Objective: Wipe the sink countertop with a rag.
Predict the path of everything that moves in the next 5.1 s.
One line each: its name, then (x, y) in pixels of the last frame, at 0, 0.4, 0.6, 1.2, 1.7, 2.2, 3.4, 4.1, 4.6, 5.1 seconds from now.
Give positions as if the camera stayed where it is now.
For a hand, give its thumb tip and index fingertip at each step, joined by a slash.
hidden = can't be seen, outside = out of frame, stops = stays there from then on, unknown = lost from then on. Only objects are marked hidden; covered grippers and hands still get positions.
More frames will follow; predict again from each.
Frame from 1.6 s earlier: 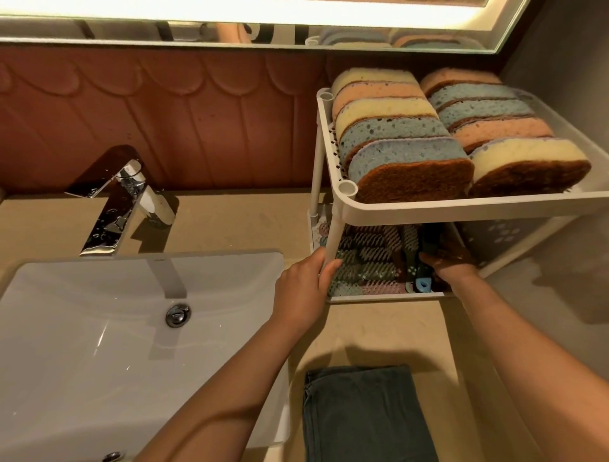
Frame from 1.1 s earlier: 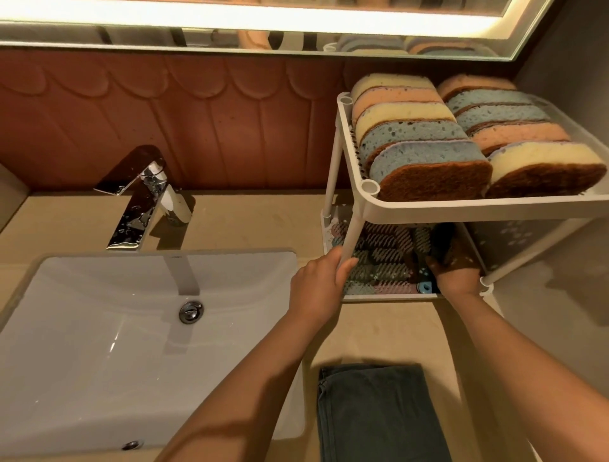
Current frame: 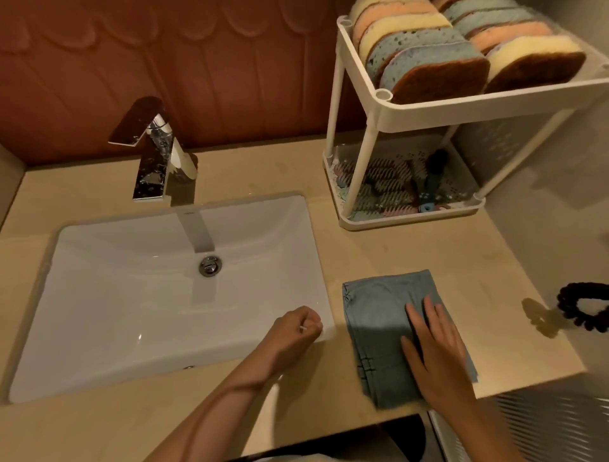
folded blue-grey rag: (404, 335) (400, 335) (401, 338) (393, 316) (384, 275) (375, 364) (174, 423) (66, 451) outside outside
left hand: (320, 319)/(324, 323) (342, 327)/(334, 292) (361, 332)/(358, 289) (365, 317)/(355, 289) (362, 278)/(357, 242) (350, 376)/(342, 331) (175, 420)/(172, 369) (88, 452)/(55, 407) outside outside
right hand: (402, 333)/(408, 299) (397, 331)/(404, 307) (393, 333)/(401, 310) (383, 305)/(391, 278) (375, 272)/(381, 249) (374, 354)/(381, 323) (204, 421)/(198, 368) outside/(91, 415) outside outside

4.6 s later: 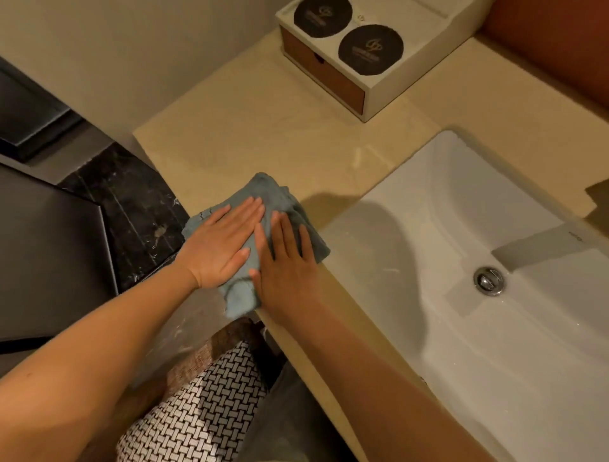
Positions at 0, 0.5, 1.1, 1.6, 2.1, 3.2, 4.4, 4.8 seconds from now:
folded blue-grey rag: (255, 243) (214, 183) (174, 137) (200, 120) (240, 84) (305, 162) (353, 180) (398, 152)
left hand: (254, 241)/(255, 201) (215, 182)/(216, 143) (175, 131)/(175, 99) (204, 109)/(202, 82) (246, 72)/(252, 49) (311, 150)/(316, 114) (376, 186)/(386, 147) (419, 158)/(427, 129)
right hand: (252, 269)/(270, 226) (208, 193)/(215, 151) (168, 143)/(174, 108) (200, 124)/(201, 88) (239, 81)/(247, 55) (312, 170)/(318, 134) (411, 168)/(414, 172) (458, 142)/(462, 140)

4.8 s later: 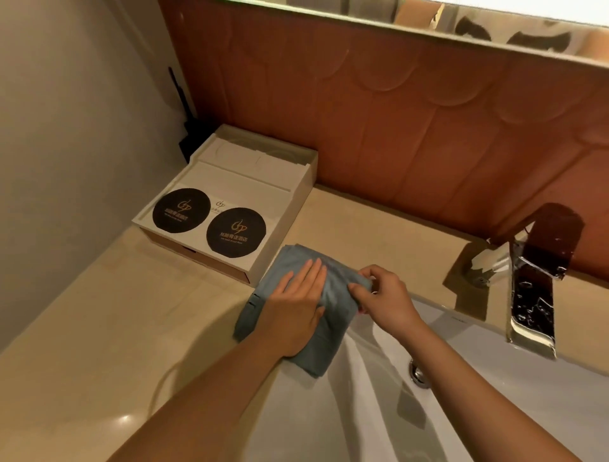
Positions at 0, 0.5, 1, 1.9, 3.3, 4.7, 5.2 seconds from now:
folded blue-grey rag: (304, 307) (325, 256) (336, 226) (351, 236) (429, 308) (570, 309) (587, 321)
left hand: (325, 306)/(321, 273) (346, 244)/(335, 238) (358, 211)/(355, 189) (355, 206)/(346, 194) (440, 323)/(441, 279) (593, 293)/(569, 264) (572, 304)/(556, 285)
right hand: (350, 285)/(352, 285) (364, 228)/(372, 206) (376, 206)/(381, 191) (353, 229)/(367, 203) (436, 334)/(448, 306) (594, 286)/(574, 281) (592, 303)/(584, 270)

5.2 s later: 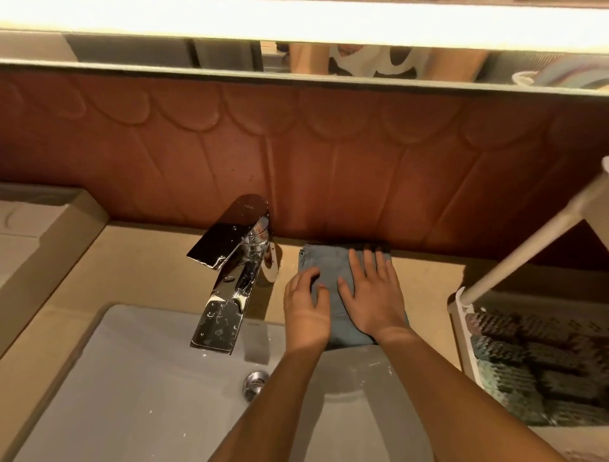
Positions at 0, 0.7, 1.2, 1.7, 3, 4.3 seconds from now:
folded blue-grey rag: (348, 295) (391, 330) (403, 373) (415, 458) outside outside
left hand: (322, 285)/(321, 269) (352, 334)/(358, 343) (381, 383)/(376, 344) outside/(388, 410) outside outside
right hand: (342, 278)/(353, 246) (390, 309)/(409, 277) (399, 351)/(418, 313) (413, 431)/(427, 366) outside outside

